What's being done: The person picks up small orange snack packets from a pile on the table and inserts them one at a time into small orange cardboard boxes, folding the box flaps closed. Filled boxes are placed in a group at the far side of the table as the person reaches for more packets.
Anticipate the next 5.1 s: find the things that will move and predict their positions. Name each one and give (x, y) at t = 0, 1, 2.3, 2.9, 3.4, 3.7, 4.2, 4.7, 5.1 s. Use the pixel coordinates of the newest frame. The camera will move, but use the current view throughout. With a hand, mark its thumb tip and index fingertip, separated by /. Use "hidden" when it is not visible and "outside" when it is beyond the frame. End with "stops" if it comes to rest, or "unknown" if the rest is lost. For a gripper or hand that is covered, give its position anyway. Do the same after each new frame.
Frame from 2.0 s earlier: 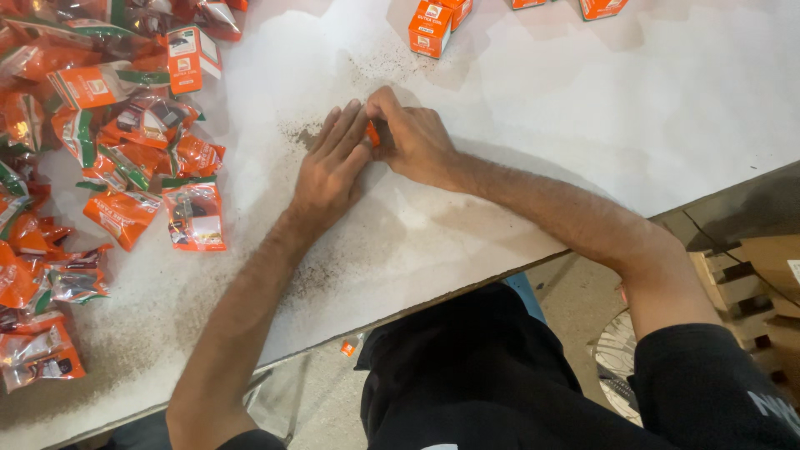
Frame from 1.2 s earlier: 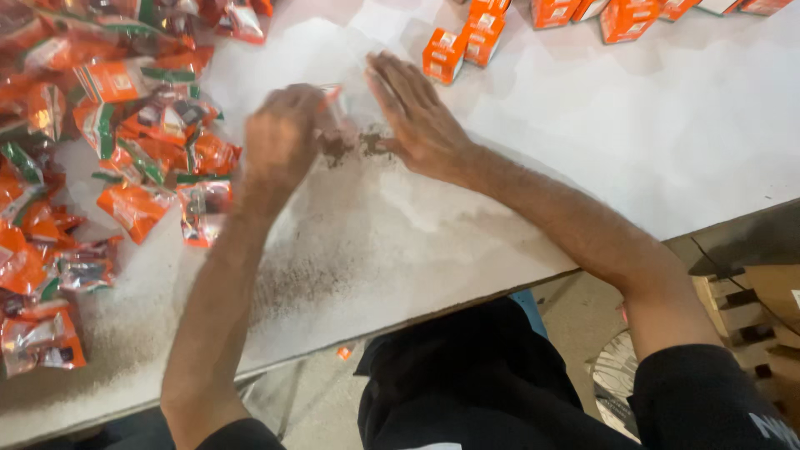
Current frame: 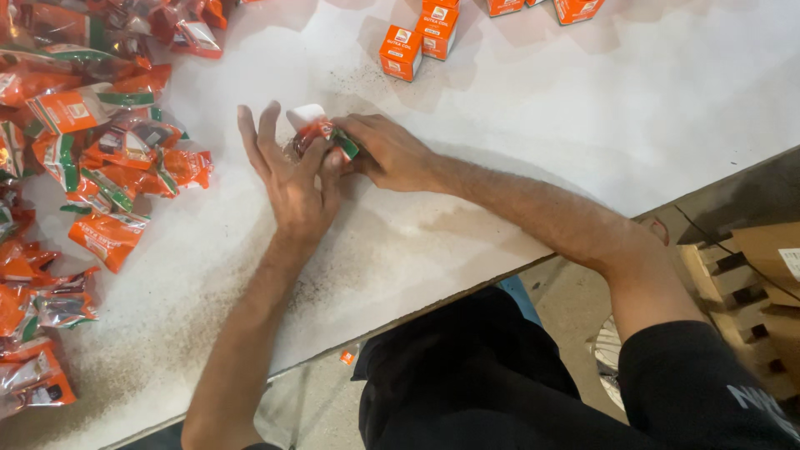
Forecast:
small orange cardboard box: (328, 140) (325, 153) (338, 149) (325, 143) (435, 20) stops
small orange cardboard box: (70, 110) (70, 110) (70, 110) (70, 110) (80, 99) (309, 147) (331, 144) (349, 154) (344, 155)
orange and green plastic packet: (186, 169) (186, 169) (186, 169) (186, 169) (186, 169) (186, 169) (215, 165) (320, 144) (332, 153)
left hand: (333, 153)/(327, 138) (309, 149)/(327, 140) (336, 174)/(333, 159) (328, 192)/(333, 157) (94, 116)/(55, 77) (322, 175)/(289, 146) (207, 186)/(213, 167) (325, 161)/(316, 154) (331, 171)/(330, 134)
right hand: (353, 166)/(331, 125) (350, 170)/(320, 130) (346, 169)/(348, 134) (341, 168)/(321, 117) (369, 89)/(368, 32) (328, 171)/(320, 114) (352, 171)/(328, 119) (350, 181)/(339, 143) (348, 181)/(335, 143)

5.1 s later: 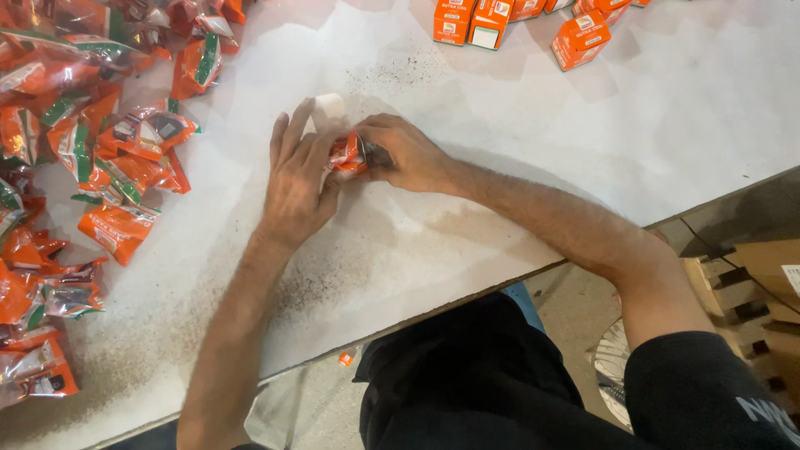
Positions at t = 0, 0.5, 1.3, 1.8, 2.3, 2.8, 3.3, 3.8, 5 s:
small orange cardboard box: (359, 155) (350, 144) (346, 152) (355, 148) (349, 147) (426, 36) stops
small orange cardboard box: hidden hidden (228, 211) (228, 211) (228, 211) (316, 187) (350, 129) (368, 145) (336, 133)
orange and green plastic packet: (196, 66) (196, 66) (196, 66) (196, 66) (196, 66) (196, 66) (239, 86) (349, 140) (323, 127)
left hand: (344, 171)/(345, 133) (331, 141)/(304, 114) (336, 140)/(344, 133) (347, 163)/(347, 141) (347, 180)/(350, 150) (304, 196)/(304, 169) (245, 110)/(248, 78) (351, 157)/(337, 140) (336, 128)/(318, 120)
right hand: (359, 181)/(348, 143) (364, 176)/(350, 130) (366, 169)/(348, 142) (361, 170)/(364, 129) (369, 168)/(350, 144) (335, 199)/(326, 122) (360, 157)/(359, 113) (363, 173)/(359, 124) outside

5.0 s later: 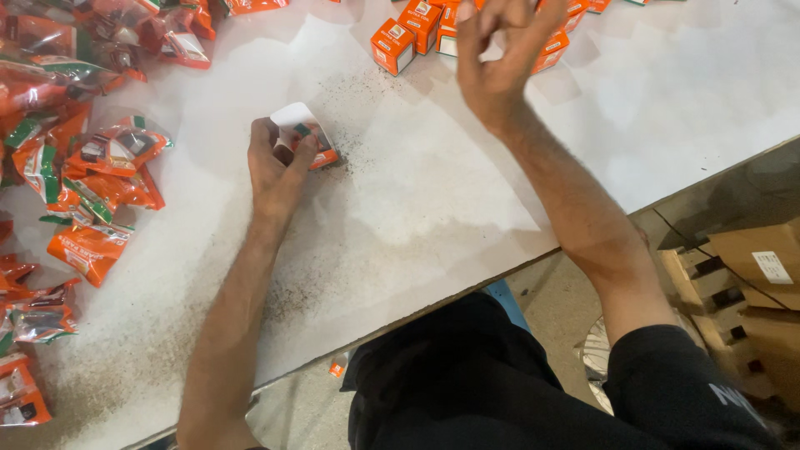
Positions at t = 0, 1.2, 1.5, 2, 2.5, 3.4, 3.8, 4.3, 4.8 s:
small orange cardboard box: (309, 143) (326, 146) (328, 143) (346, 93) (408, 41) stops
small orange cardboard box: hidden hidden hidden hidden hidden hidden hidden (347, 106) (344, 137)
orange and green plastic packet: (182, 46) (182, 46) (182, 46) (182, 46) (182, 46) (182, 46) (182, 46) (182, 46) (246, 105)
left hand: (310, 138)/(292, 130) (327, 164)/(319, 139) (329, 160)/(322, 150) (318, 166)/(317, 138) (318, 164)/(308, 136) unknown
right hand: (467, 4)/outside (343, 159)/(337, 121) (344, 158)/(335, 121) (360, 123)/(345, 73) outside (349, 158)/(339, 118) (348, 156)/(340, 110) (342, 136)/(356, 68) (342, 173)/(348, 120)

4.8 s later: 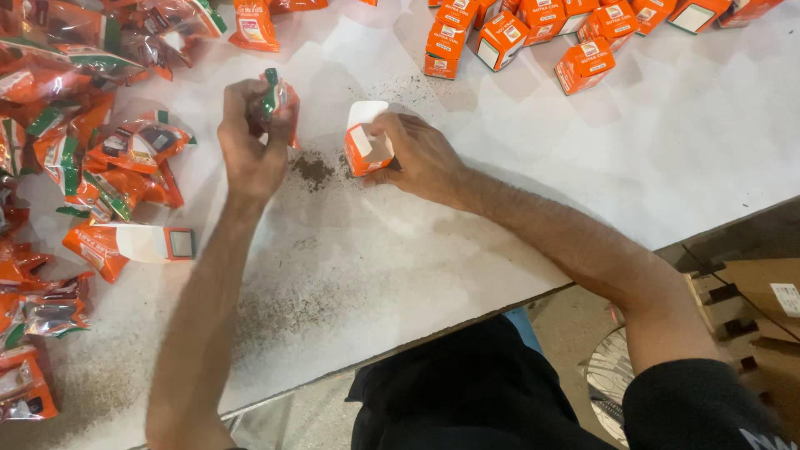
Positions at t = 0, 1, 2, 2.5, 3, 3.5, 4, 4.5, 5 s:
small orange cardboard box: (370, 146) (369, 161) (366, 153) (352, 153) (356, 161) (357, 160) (363, 159) (421, 73) (421, 73)
small orange cardboard box: (160, 243) (160, 243) (160, 243) (160, 243) (160, 243) (160, 243) (160, 243) (249, 233) (375, 152)
orange and green plastic packet: (275, 110) (346, 148) (357, 150) (342, 145) hidden hidden hidden hidden hidden
left hand: (285, 112)/(268, 96) (346, 168)/(326, 143) (354, 148)/(341, 128) (358, 152)/(345, 144) (347, 142)/(351, 131) (355, 172)/(351, 154) (333, 203)/(333, 171) (224, 204)/(206, 191) (183, 110)/(142, 78)
right hand: (365, 183)/(376, 129) (365, 187)/(360, 135) (367, 185)/(358, 132) (379, 180)/(356, 138) (376, 180)/(363, 146) (378, 176)/(380, 137) (375, 174)/(355, 131) (346, 212)/(326, 153) (375, 177)/(371, 118)

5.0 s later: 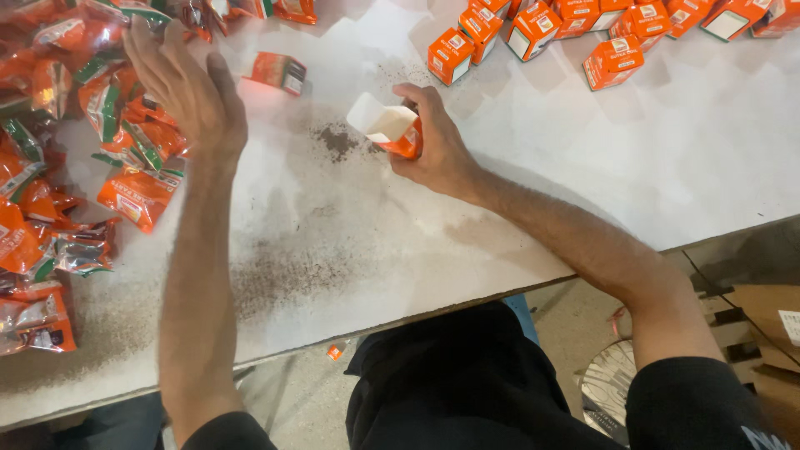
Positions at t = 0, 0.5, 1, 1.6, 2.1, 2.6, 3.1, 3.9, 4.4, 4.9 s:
small orange cardboard box: (398, 130) (373, 145) (384, 162) (375, 145) (368, 148) (369, 148) (376, 148) (374, 152) (428, 87) (544, 14)
orange and green plastic packet: (156, 106) (255, 116) (377, 139) (373, 143) (369, 147) (371, 146) hidden hidden hidden hidden
left hand: (219, 72)/(185, 36) (266, 125)/(247, 114) (372, 165)/(371, 135) (372, 137)/(351, 109) (360, 134)/(357, 130) (349, 137)/(366, 133) (369, 152)/(371, 132) (368, 173)/(370, 151) (444, 127)/(409, 64) (559, 34)/outside
right hand: (395, 156)/(398, 96) (378, 170)/(371, 121) (380, 177)/(379, 120) (382, 174)/(374, 115) (388, 177)/(377, 122) (386, 171)/(373, 134) (390, 169)/(390, 144) (384, 174)/(368, 111) (458, 98)/(452, 55) (565, 58)/outside

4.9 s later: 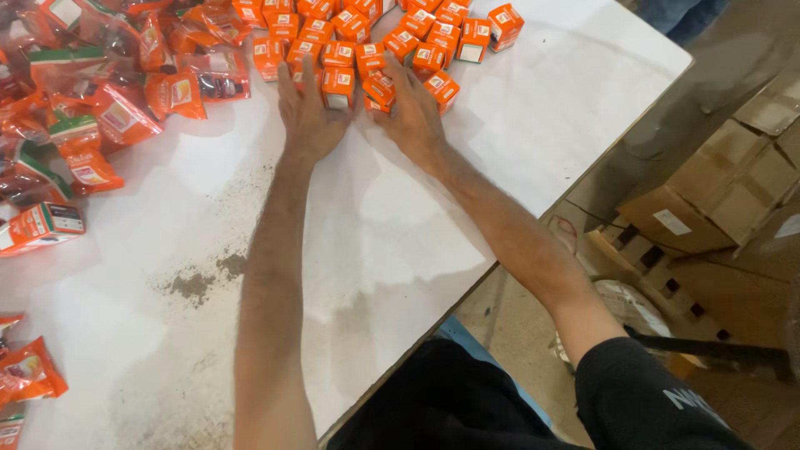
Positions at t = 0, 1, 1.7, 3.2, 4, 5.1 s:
small orange cardboard box: (338, 87) (256, 249) (235, 257) (296, 110) stops
small orange cardboard box: hidden (90, 232) (90, 232) (205, 196) (245, 232) (230, 241)
orange and green plastic packet: (85, 156) (85, 156) (85, 156) (92, 150) (236, 249) (224, 235)
left hand: (356, 100)/(298, 45) (248, 271)/(237, 261) (240, 278)/(230, 268) (100, 121)/(60, 108) (262, 256)/(235, 235) (224, 230)/(210, 230)
right hand: (370, 116)/(386, 56) (257, 275)/(236, 246) (258, 277)/(232, 266) (237, 218)/(219, 179) (275, 262)/(224, 219) (254, 263)/(219, 204)

